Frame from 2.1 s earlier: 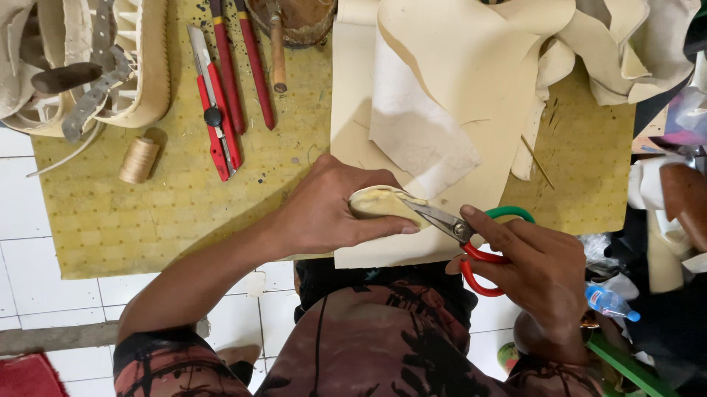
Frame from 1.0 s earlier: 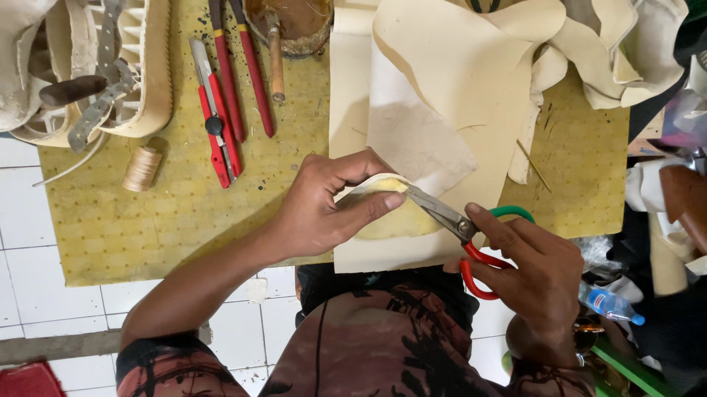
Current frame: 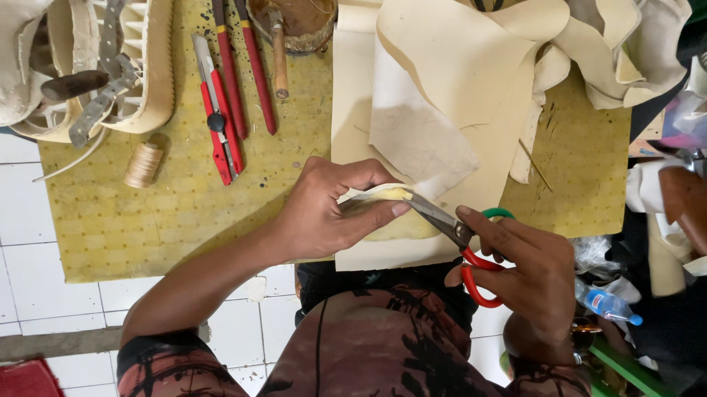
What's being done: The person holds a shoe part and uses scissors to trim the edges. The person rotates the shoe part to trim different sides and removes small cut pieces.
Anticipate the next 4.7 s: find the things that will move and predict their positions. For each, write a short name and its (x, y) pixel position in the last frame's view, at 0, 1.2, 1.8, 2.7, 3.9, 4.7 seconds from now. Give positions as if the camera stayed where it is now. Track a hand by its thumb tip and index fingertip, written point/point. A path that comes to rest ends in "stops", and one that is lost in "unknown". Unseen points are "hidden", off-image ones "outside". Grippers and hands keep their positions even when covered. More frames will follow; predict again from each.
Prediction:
scissors with red and green handles: (462, 232) (467, 237) (469, 239) (474, 235) (536, 186) (504, 166)
cream shoe part with yellow foam padding: (391, 212) (388, 223) (388, 225) (382, 235) (392, 192) (429, 185)
left hand: (410, 211)/(408, 201) (408, 221)/(403, 216) (405, 223)/(401, 216) (401, 233)/(402, 228) (395, 181)/(393, 173) (386, 178)/(418, 152)
right hand: (443, 275)/(465, 220) (451, 279)/(471, 221) (459, 286)/(473, 222) (473, 285)/(474, 224) (469, 201)/(494, 188) (457, 191)/(511, 168)

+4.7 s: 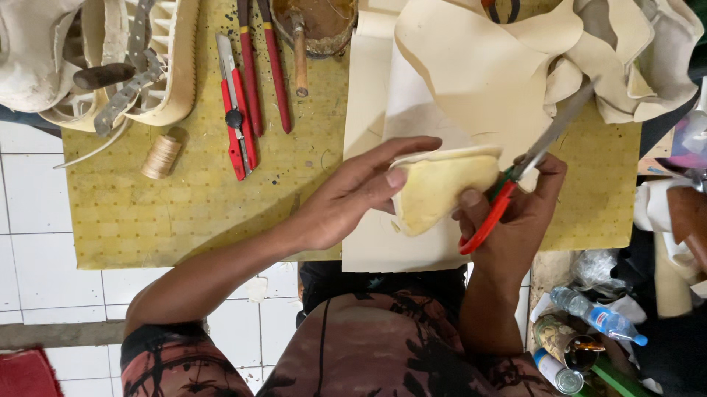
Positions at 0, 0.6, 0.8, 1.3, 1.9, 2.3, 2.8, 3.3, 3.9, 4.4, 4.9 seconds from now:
scissors with red and green handles: (516, 172) (541, 163) (486, 223) (438, 260) (440, 257) (440, 260) (440, 260) (438, 263) (441, 267) stops
cream shoe part with yellow foam padding: (442, 187) (453, 171) (409, 143) (431, 144) (436, 149) (433, 152) (439, 160) (438, 158) (447, 177) stops
left hand: (401, 177)/(432, 154) (409, 195)/(409, 201) (389, 177)/(391, 180) (390, 185)/(395, 184) (397, 191)/(403, 192) (395, 193)/(403, 191) (404, 202)/(407, 204) (400, 202)/(405, 201) (407, 217)/(417, 216) stops
right hand: (468, 195)/(523, 174) (506, 203)/(537, 170) (479, 270)/(468, 216) (472, 304)/(409, 283) (470, 300)/(408, 281) (470, 305)/(409, 279) (472, 305)/(408, 279) (469, 311)/(406, 283) (484, 312)/(445, 308) (478, 311)/(407, 289) (467, 313)/(408, 286)

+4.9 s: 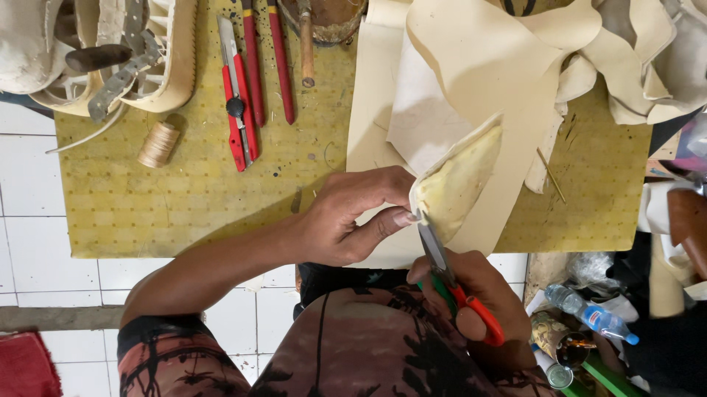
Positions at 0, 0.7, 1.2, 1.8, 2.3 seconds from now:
scissors with red and green handles: (444, 276) (450, 275) (452, 275) (508, 253) (580, 221)
cream shoe part with yellow foam padding: (455, 180) (470, 195) (467, 184) (461, 170) (485, 199)
left hand: (412, 219)/(422, 219) (418, 227)/(420, 232) (416, 223)/(419, 227) (418, 205)/(428, 208) (421, 227)/(431, 220)
right hand: (473, 325)/(410, 290) (489, 327)/(414, 290) (493, 325)/(414, 291) (495, 307)/(470, 256) (487, 234)/(539, 214)

